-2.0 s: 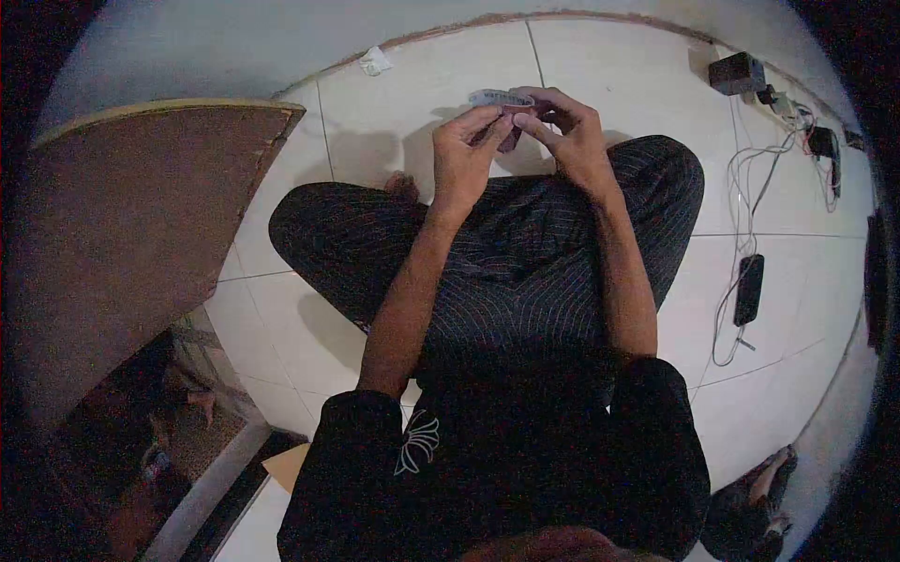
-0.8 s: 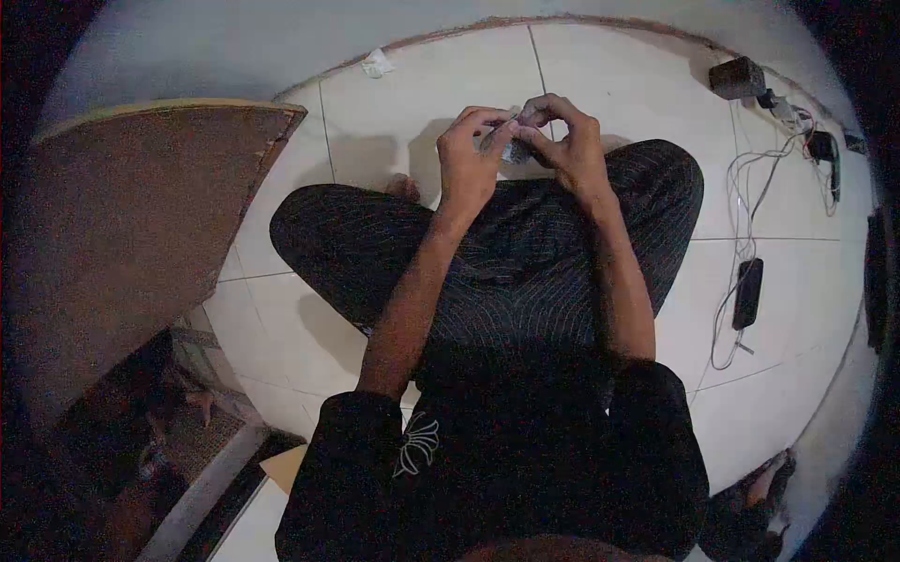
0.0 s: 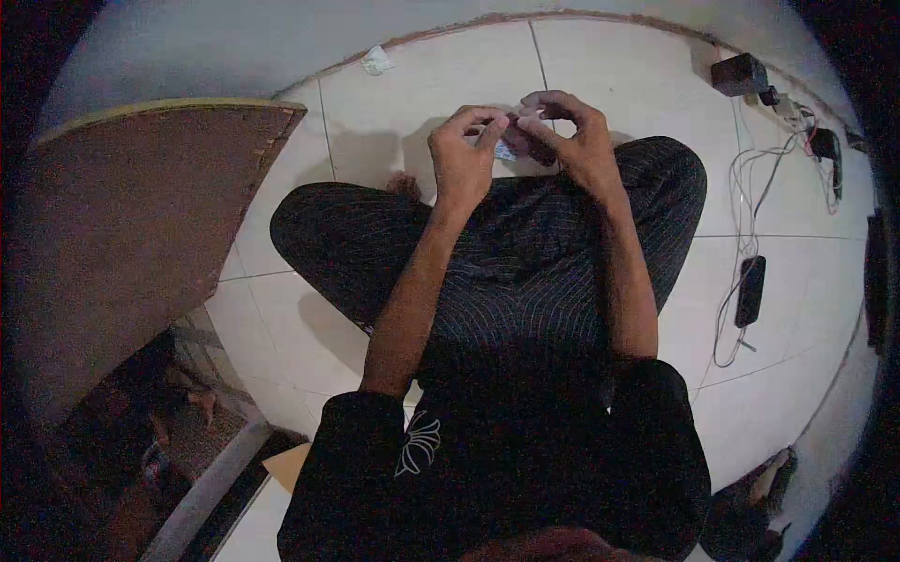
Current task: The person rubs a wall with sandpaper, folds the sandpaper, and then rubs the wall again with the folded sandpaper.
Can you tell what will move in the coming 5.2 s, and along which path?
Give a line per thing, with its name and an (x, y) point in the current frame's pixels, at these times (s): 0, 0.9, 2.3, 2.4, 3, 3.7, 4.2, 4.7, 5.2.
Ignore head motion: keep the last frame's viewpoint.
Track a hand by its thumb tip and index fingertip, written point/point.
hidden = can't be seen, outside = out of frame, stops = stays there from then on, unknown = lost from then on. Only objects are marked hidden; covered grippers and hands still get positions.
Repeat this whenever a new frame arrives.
maroon sandpaper sheet with printed white backing: (517, 135) (515, 137) (514, 131) (514, 131) (516, 131) (515, 130) (515, 130) (509, 117) (512, 114)
left hand: (506, 119)/(501, 114) (512, 121)/(506, 115) (504, 118)/(502, 111) (507, 118)/(506, 112) (511, 115)/(503, 110) (510, 117)/(503, 111) (504, 115)/(499, 111) (482, 101)/(481, 96) (492, 99)/(491, 96)

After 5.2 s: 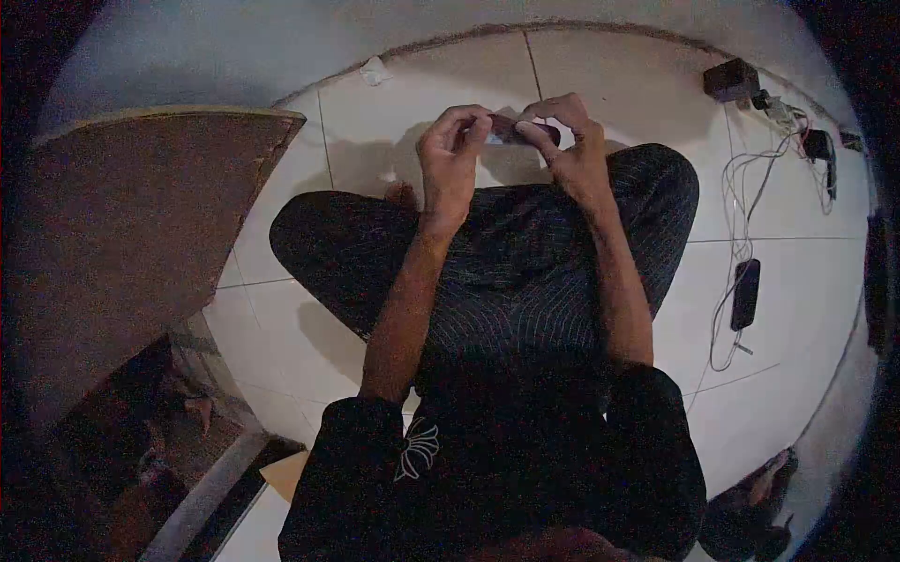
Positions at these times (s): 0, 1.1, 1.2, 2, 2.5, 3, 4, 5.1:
left hand: (489, 115)/(488, 112) (467, 112)/(465, 107) (468, 115)/(466, 108) (477, 114)/(466, 100) (491, 121)/(482, 101) (472, 126)/(471, 118) (502, 134)/(504, 120) (506, 136)/(504, 125)
right hand: (523, 125)/(528, 112) (522, 127)/(528, 115) (525, 127)/(530, 115) (517, 132)/(526, 108) (553, 97)/(533, 114) (557, 106)/(537, 108) (527, 129)/(525, 111) (515, 142)/(518, 130)

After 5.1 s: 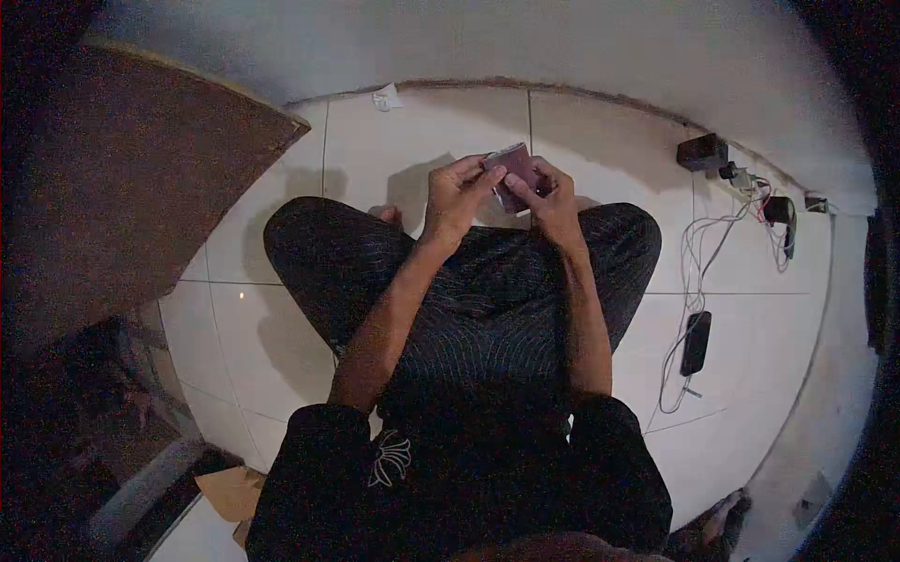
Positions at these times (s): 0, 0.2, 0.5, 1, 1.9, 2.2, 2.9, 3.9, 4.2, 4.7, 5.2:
maroon sandpaper sheet with printed white backing: (512, 173) (512, 177) (499, 177) (503, 183) (506, 185) (509, 188) (507, 182) (567, 79) hidden hidden hidden
left hand: (502, 169)/(500, 160) (502, 169)/(502, 163) (487, 169)/(483, 163) (495, 167)/(487, 162) (497, 170)/(489, 165) (500, 171)/(493, 171) (501, 168)/(496, 154) (438, 150)/(445, 134) (459, 161)/(467, 148) (465, 167)/(473, 159) (470, 177)/(479, 170)
right hand: (507, 176)/(510, 166) (503, 178)/(511, 160) (607, 199)/(636, 173) (675, 363)/(699, 363) (668, 366)/(697, 366) (685, 352)/(710, 355) (490, 212)/(532, 167) (598, 107)/(581, 60) unknown

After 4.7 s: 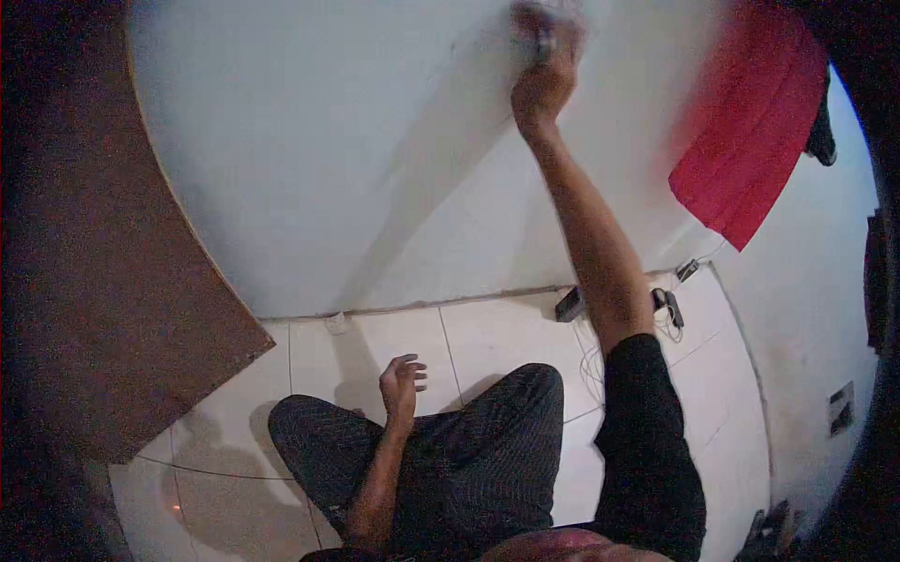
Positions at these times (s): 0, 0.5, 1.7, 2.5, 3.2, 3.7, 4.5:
maroon sandpaper sheet with printed white backing: (544, 35) (571, 21) (547, 74) (458, 83) (475, 54) (549, 14) (574, 9)
left hand: (412, 360)/(416, 354) (417, 366)/(421, 361) (429, 373)/(432, 364) (437, 373)/(437, 365) (441, 376)/(441, 368) stops
right hand: (500, 62)/(492, 32) (491, 47)/(484, 15) (514, 58)/(501, 32) (490, 65)/(482, 37) (496, 52)/(490, 19) (500, 33)/outside (544, 31)/outside

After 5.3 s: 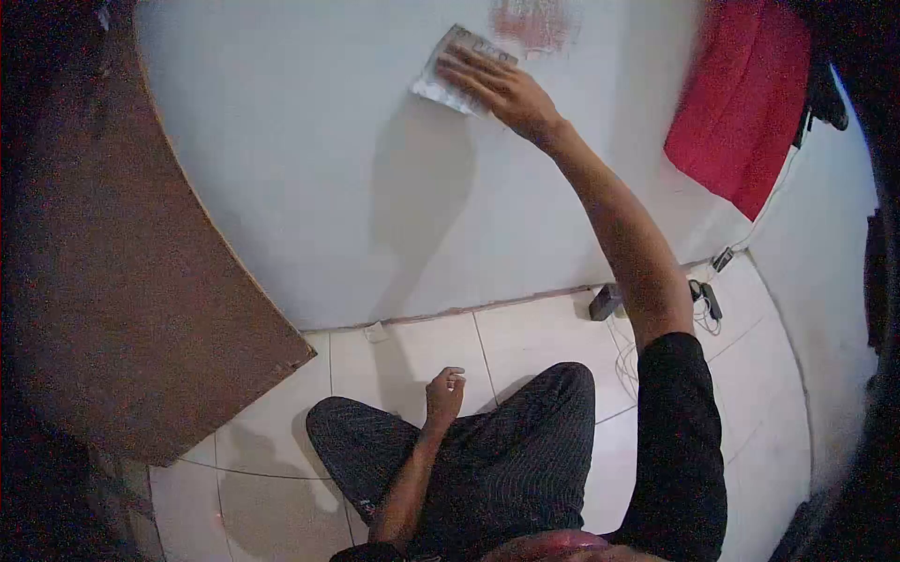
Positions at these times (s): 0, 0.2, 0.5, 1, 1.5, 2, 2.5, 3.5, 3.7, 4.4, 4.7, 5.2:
maroon sandpaper sheet with printed white backing: (461, 72) (492, 62) (463, 76) (471, 75) (488, 56) (541, 15) (541, 18) (470, 38) (499, 25) (485, 33) (484, 30) (492, 22)
right hand: (502, 64)/(480, 41) (504, 78)/(488, 55) (505, 65)/(488, 39) (493, 82)/(472, 51) (496, 73)/(482, 47) (508, 32)/outside (511, 30)/outside (516, 39)/(502, 2) (495, 47)/(479, 19) (512, 33)/(508, 0) (517, 31)/outside (499, 35)/(487, 7)

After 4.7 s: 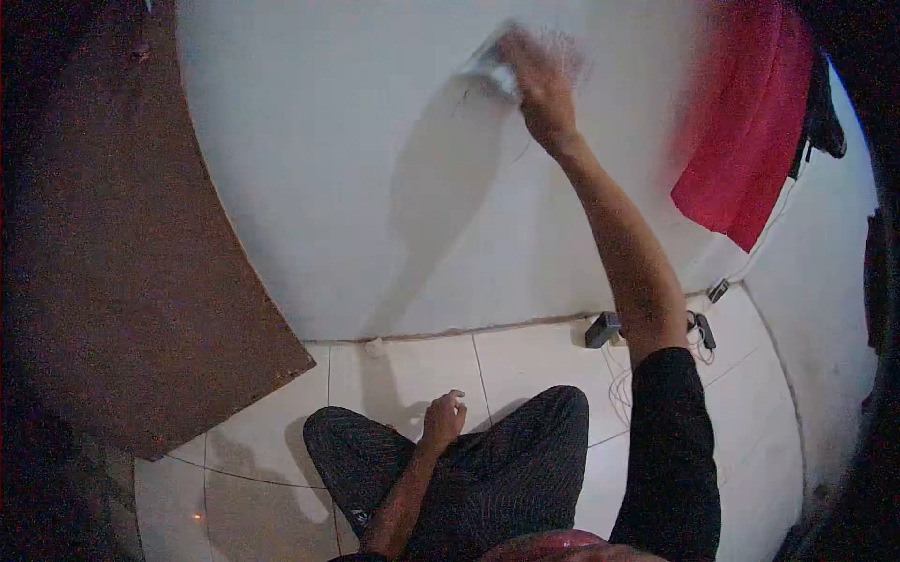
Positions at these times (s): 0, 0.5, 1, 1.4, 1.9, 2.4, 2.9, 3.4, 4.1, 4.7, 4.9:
maroon sandpaper sheet with printed white backing: (508, 60) (516, 54) (547, 51) (484, 70) (553, 55) (552, 51) (546, 53) (540, 58) (574, 56) (506, 62) (491, 65)
right hand: (538, 64)/(535, 32) (521, 67)/(513, 38) (510, 73)/(499, 42) (503, 73)/(495, 45) (522, 73)/(526, 41) (522, 71)/(519, 40) (522, 71)/(514, 37) (529, 74)/(533, 45) (549, 79)/(548, 45) (525, 67)/(517, 39) (515, 73)/(507, 44)

